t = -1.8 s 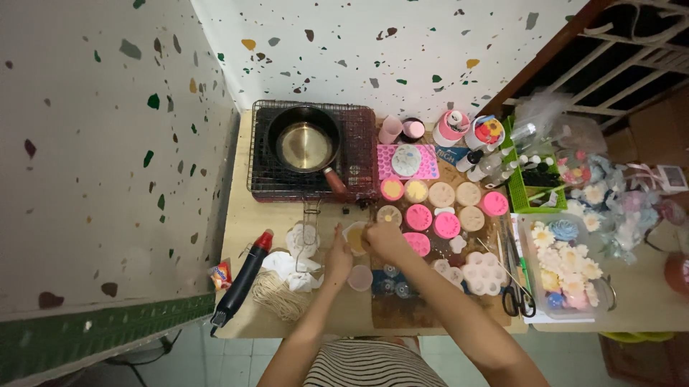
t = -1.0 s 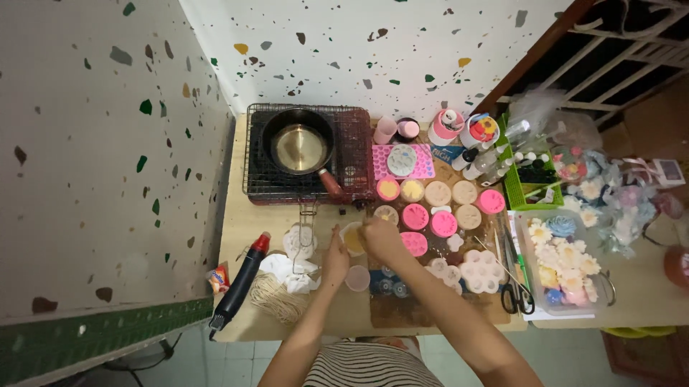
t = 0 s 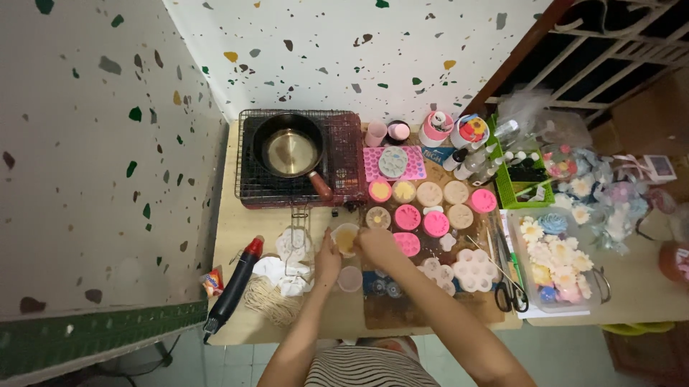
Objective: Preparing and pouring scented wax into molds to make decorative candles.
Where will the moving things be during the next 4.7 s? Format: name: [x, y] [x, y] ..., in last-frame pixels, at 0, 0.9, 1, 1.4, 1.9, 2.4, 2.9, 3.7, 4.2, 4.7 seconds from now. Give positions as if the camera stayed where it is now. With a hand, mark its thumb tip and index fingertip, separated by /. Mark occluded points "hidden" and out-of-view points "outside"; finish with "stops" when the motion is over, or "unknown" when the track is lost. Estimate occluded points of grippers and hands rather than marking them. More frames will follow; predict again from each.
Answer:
translucent spouted measuring cup: [346, 240] [351, 241] [350, 240] [350, 240] [348, 238] [346, 234] [369, 245] [388, 284] [390, 287] [393, 288]
thin stirring stick: [353, 241] hidden hidden hidden [479, 240] stops
left hand: [336, 245]/[326, 226] [337, 247]/[326, 229] [337, 248]/[325, 233] [331, 268]/[327, 260] [331, 279]/[329, 270] [327, 285]/[327, 277] [329, 286]/[329, 278] stops
right hand: [360, 251]/[362, 247] [434, 268]/[431, 265] [465, 267]/[460, 266] [477, 259]/[476, 263] [362, 250]/[362, 232] [363, 240]/[364, 233] [388, 249]/[388, 242] [401, 286]/[404, 282] [402, 289]/[405, 285] [404, 290]/[409, 286]

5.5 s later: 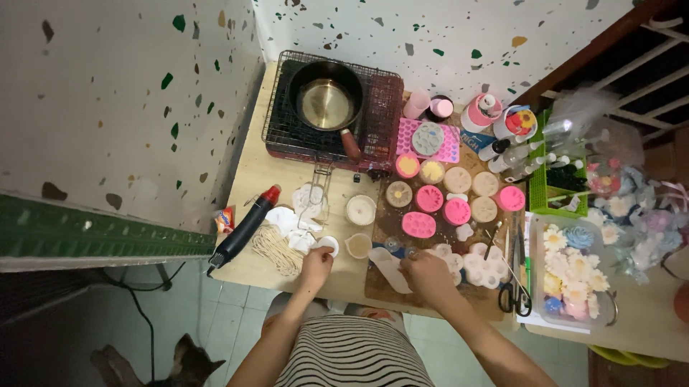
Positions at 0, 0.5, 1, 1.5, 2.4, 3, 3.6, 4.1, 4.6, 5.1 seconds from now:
translucent spouted measuring cup: [390, 269] [388, 249] [369, 203] [361, 205] stops
thin stirring stick: [491, 244] [491, 244] [491, 244] [491, 244] [421, 217] [363, 196] stops
left hand: [329, 254]/[331, 249] [328, 254]/[331, 249] [325, 258]/[328, 253] [328, 260]/[328, 255] [341, 252]/[340, 250] [339, 236]/[342, 222] [337, 239]/[340, 225] [338, 241]/[340, 226] [342, 240]/[345, 232] [340, 240]/[344, 231]
right hand: [403, 272]/[406, 269] [406, 254]/[409, 248] [381, 214]/[384, 213] [455, 229]/[456, 233] [442, 216]/[443, 214] [359, 204]/[362, 201] [362, 202]/[368, 201] [361, 204]/[366, 204] [362, 202]/[365, 199] [362, 199]/[364, 197]

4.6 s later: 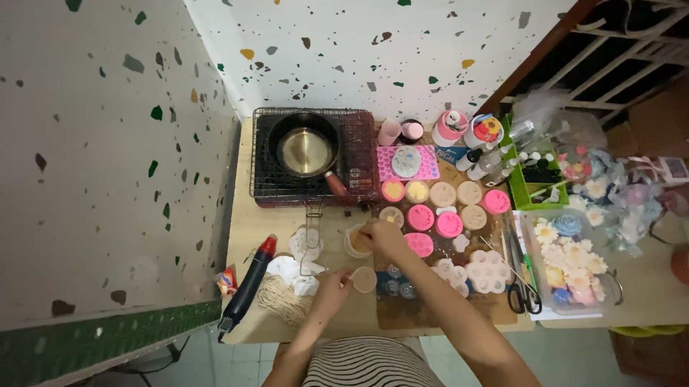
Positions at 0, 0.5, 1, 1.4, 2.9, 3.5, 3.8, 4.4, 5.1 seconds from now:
white wax flower with pink center: hidden hidden hidden hidden [564, 246] [564, 246] [581, 244] outside outside
left hand: [352, 280]/[353, 271] [350, 281]/[352, 270] [350, 281]/[352, 272] [358, 280]/[359, 271] [541, 278]/[531, 258] [492, 291]/[482, 277] [496, 290]/[486, 276] outside/[684, 242] outside
right hand: [364, 239]/[365, 235] [363, 236]/[364, 233] [368, 233]/[370, 231] [417, 245]/[412, 250] [582, 292]/[583, 284] [577, 240]/[581, 225] [584, 246]/[585, 237] outside outside

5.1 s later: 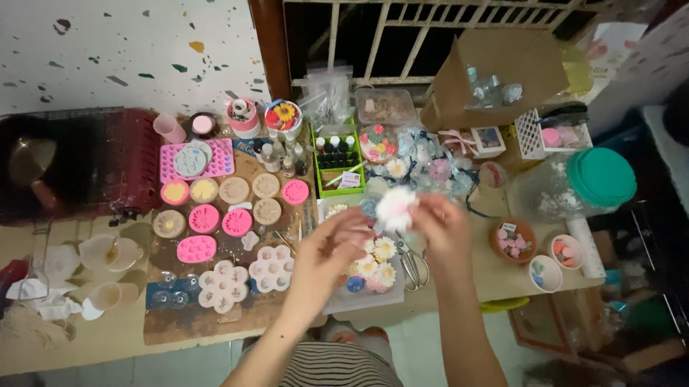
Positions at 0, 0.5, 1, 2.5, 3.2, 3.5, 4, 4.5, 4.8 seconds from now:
white wax flower with pink center: [396, 210] [381, 223] stops
large white wax daisy with yellow center: [384, 248] [384, 248] [386, 242] [386, 249] [385, 242] [381, 227] [364, 256] [343, 266] [345, 267]
left hand: [355, 240]/[360, 218] [265, 244]/[279, 232] [271, 243]/[282, 233] [376, 266]/[377, 240] [360, 246]/[370, 235] [339, 227]/[362, 221] [247, 226]/[271, 211] [252, 239]/[271, 223] [250, 239]/[270, 224]
right hand: [414, 212]/[416, 200] [388, 220]/[392, 218] [379, 253]/[392, 231] [381, 265]/[402, 227] [375, 260]/[398, 216] [375, 248]/[393, 206] [359, 268]/[368, 242] [341, 282]/[343, 255] [363, 269]/[374, 246]

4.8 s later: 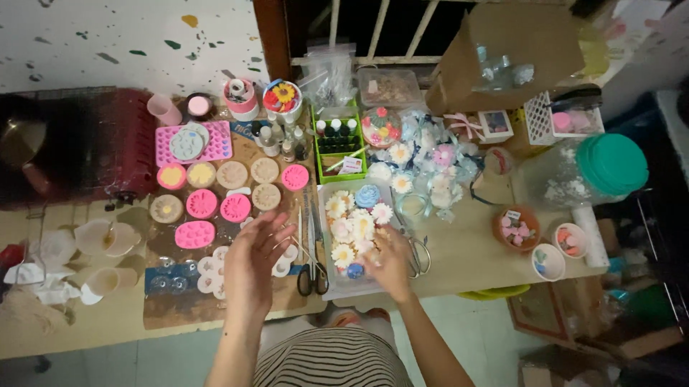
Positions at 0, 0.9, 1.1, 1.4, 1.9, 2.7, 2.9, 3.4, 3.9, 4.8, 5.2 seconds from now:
small white wax daisy with yellow center: [389, 260] [390, 260] [390, 263] [376, 267] [372, 267] [365, 268] stops
left hand: [250, 231]/[271, 215] [260, 225]/[276, 209] [257, 226]/[272, 212] [256, 227]/[271, 213] [255, 229]/[268, 217] [303, 242]/[307, 232] [288, 250]/[318, 236] [271, 272]/[295, 266] [149, 314]/[170, 299] [62, 308]/[87, 298] [84, 295]/[100, 285]
right hand: [364, 259]/[376, 236] [381, 272]/[397, 249] [383, 275]/[394, 249] [367, 277]/[381, 252] [358, 280]/[363, 255] [320, 258]/[301, 245] [272, 306]/[257, 278] [299, 279]/[295, 263] [225, 272]/[224, 267] [199, 263]/[206, 261] [180, 260]/[186, 255]

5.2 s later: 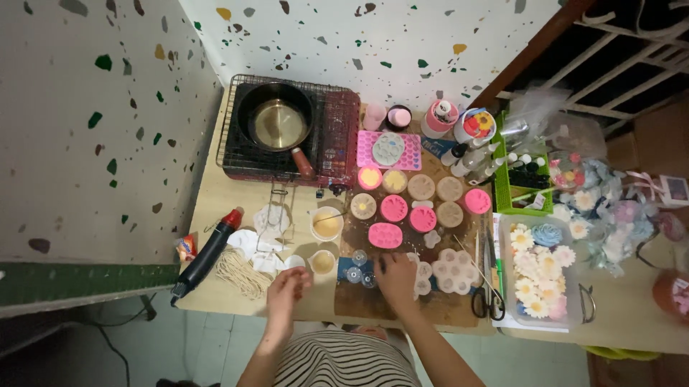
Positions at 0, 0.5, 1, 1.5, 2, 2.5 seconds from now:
left hand: [297, 276]/[303, 269] [336, 243]/[315, 215] [329, 241]/[317, 217] [317, 250]/[311, 231] [312, 261]/[312, 264] [312, 262]/[313, 261]
right hand: [376, 261]/[380, 257] [336, 223]/[336, 216] [328, 234]/[331, 226] [331, 228]/[332, 223] [332, 279]/[336, 252] [329, 279]/[335, 266]

